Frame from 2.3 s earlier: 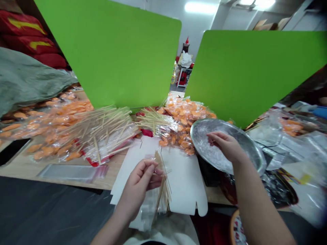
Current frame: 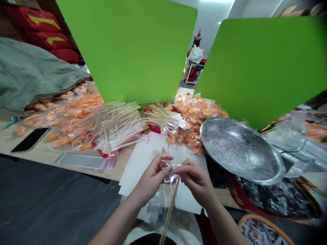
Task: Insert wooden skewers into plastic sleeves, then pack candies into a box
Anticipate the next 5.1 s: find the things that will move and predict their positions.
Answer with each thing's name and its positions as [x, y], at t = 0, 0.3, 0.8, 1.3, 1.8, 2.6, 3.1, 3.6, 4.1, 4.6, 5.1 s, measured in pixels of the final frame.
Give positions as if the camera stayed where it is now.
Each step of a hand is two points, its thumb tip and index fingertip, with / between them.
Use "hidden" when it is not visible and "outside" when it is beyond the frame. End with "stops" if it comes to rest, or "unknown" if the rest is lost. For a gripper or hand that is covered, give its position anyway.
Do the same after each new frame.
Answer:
clear plastic sleeve with wooden skewers: [170, 211] [167, 210] [160, 177] hidden hidden hidden hidden hidden hidden hidden hidden
clear plastic sleeve: hidden hidden hidden hidden [152, 184] [148, 185] [127, 162] [151, 186] [153, 190] [152, 195] [153, 192]
pair of wooden skewers: hidden hidden hidden hidden hidden [171, 179] [168, 175] [187, 169] [211, 136] [170, 159] [154, 192]
left hand: [171, 167]/[172, 159] [173, 167]/[171, 159] [151, 160]/[152, 152] [147, 167]/[151, 161] [152, 163]/[155, 163] [153, 157]/[152, 159] [131, 145]/[130, 143] [160, 167]/[156, 160] [165, 172]/[164, 165] [168, 174]/[169, 167] [169, 171]/[167, 159]
right hand: [180, 173]/[173, 174] [181, 175]/[172, 176] [174, 147]/[172, 155] [171, 160]/[170, 158] [184, 172]/[183, 171] [174, 167]/[171, 175] [166, 174]/[166, 179] [190, 161]/[189, 168] [204, 137]/[194, 144] [172, 149]/[168, 156] [175, 156]/[173, 143]

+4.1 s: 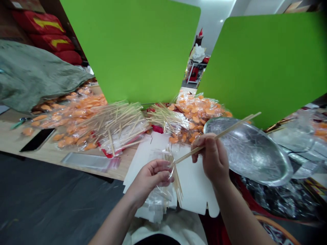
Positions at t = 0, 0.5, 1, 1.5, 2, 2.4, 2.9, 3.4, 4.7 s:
clear plastic sleeve: [158, 191] [157, 195] [158, 192] [163, 192] [165, 197] [172, 193] [177, 186] [179, 187] [176, 195]
pair of wooden skewers: [217, 137] [175, 159] [159, 192] [166, 192] [167, 197] [174, 195] [185, 187] [186, 189] [182, 197]
left hand: [170, 173]/[168, 165] [173, 174]/[173, 168] [174, 171]/[172, 159] [170, 164]/[173, 163] [176, 167]/[180, 167] [174, 167]/[175, 167] [177, 158]/[178, 157] [178, 159]/[179, 157] [179, 164]/[179, 164]
right hand: [210, 137]/[200, 145] [177, 150]/[173, 157] [180, 157]/[177, 143] [179, 164]/[178, 160] [187, 156]/[183, 157] [232, 137]/[232, 134] [200, 147]/[193, 147] [195, 161]/[190, 155] [188, 169]/[187, 170]

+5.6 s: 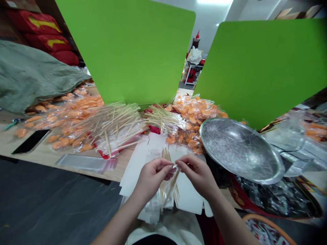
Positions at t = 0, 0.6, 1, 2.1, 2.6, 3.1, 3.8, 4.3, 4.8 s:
clear plastic sleeve: hidden hidden hidden [151, 182] [149, 187] [154, 191] [155, 192] [155, 197] [158, 186]
pair of wooden skewers: hidden hidden hidden [201, 166] [203, 153] [177, 153] [189, 144] [161, 190] [159, 185]
left hand: [174, 165]/[173, 165] [145, 155]/[148, 151] [149, 170]/[153, 163] [157, 162]/[157, 157] [166, 165]/[163, 160] [167, 172]/[169, 163] [170, 174]/[170, 166] [170, 173]/[171, 167] [165, 164]/[167, 163]
right hand: [177, 163]/[177, 167] [169, 150]/[169, 156] [174, 127]/[174, 129] [197, 157]/[195, 159] [193, 156]/[189, 162] [164, 160]/[167, 163] [176, 150]/[173, 161] [173, 154]/[164, 141] [168, 163]/[169, 169]

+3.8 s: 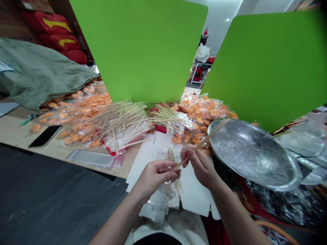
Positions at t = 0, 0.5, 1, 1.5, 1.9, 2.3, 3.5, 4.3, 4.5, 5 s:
clear plastic sleeve: [163, 193] [163, 197] [167, 187] [170, 190] [169, 194] [180, 188] [179, 209] [170, 187] [130, 159] hidden
pair of wooden skewers: [199, 146] [170, 191] [168, 186] [172, 189] [173, 195] [184, 191] [185, 211] [166, 192] [131, 161] hidden
left hand: [179, 175]/[178, 166] [179, 174]/[179, 168] [174, 165]/[175, 164] [179, 169]/[182, 168] [175, 164]/[175, 163] [181, 165]/[181, 165] [177, 168]/[180, 167] [174, 177]/[172, 165] [139, 143]/[142, 143] [156, 160]/[160, 155]
right hand: [186, 151]/[182, 162] [183, 155]/[173, 141] [176, 164]/[177, 170] [182, 167]/[175, 164] [233, 137]/[227, 138] [240, 142]/[238, 145] [189, 175]/[184, 175] [177, 162]/[177, 169] [209, 146]/[206, 149] [196, 152]/[194, 151]

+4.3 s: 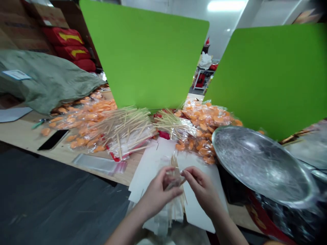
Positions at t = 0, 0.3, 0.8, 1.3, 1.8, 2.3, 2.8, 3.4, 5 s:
clear plastic sleeve: [174, 197] [133, 165] hidden hidden hidden hidden hidden hidden hidden
pair of wooden skewers: [170, 203] [135, 168] hidden hidden hidden hidden hidden hidden hidden
clear plastic sleeve: hidden hidden hidden [159, 189] [162, 188] [162, 191] [164, 201] [166, 200] [158, 196]
pair of wooden skewers: hidden hidden hidden [184, 185] [194, 187] [189, 182] [189, 183] [190, 179] [209, 172]
left hand: [178, 187]/[176, 173] [143, 150]/[146, 149] [160, 167]/[163, 161] [163, 173]/[159, 160] [165, 165]/[166, 166] [165, 166]/[165, 167] [174, 190]/[176, 182] [169, 178]/[163, 179] [163, 173]/[159, 172]
right hand: [182, 171]/[181, 178] [215, 155]/[211, 157] [201, 160]/[199, 159] [181, 171]/[181, 175] [189, 164]/[184, 171] [176, 179]/[180, 183] [182, 185]/[179, 188] [179, 182]/[181, 186] [208, 160]/[204, 159]

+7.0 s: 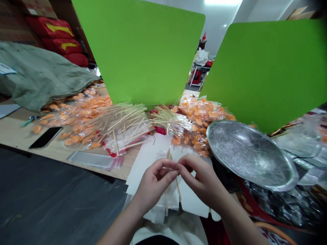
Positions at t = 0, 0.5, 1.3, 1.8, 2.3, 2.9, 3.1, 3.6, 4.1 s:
clear plastic sleeve: [166, 192] [169, 193] [173, 191] [169, 197] [178, 195] [170, 204] [173, 205] [168, 180] hidden
pair of wooden skewers: [168, 191] [169, 193] [173, 191] [166, 201] [181, 197] [174, 204] [175, 208] [167, 182] hidden
left hand: [177, 172]/[176, 168] [177, 168]/[181, 165] [183, 168]/[187, 166] [173, 164]/[173, 164] [181, 162]/[180, 161] [168, 161]/[175, 161] [177, 170]/[177, 163] [159, 163]/[156, 156] [156, 175]/[158, 165]
right hand: [178, 165]/[179, 172] [180, 170]/[176, 161] [186, 164]/[182, 163] [233, 143]/[233, 142] [181, 171]/[179, 166] [186, 172]/[182, 177] [187, 174]/[180, 176] [173, 151]/[173, 158] [176, 151]/[180, 153]

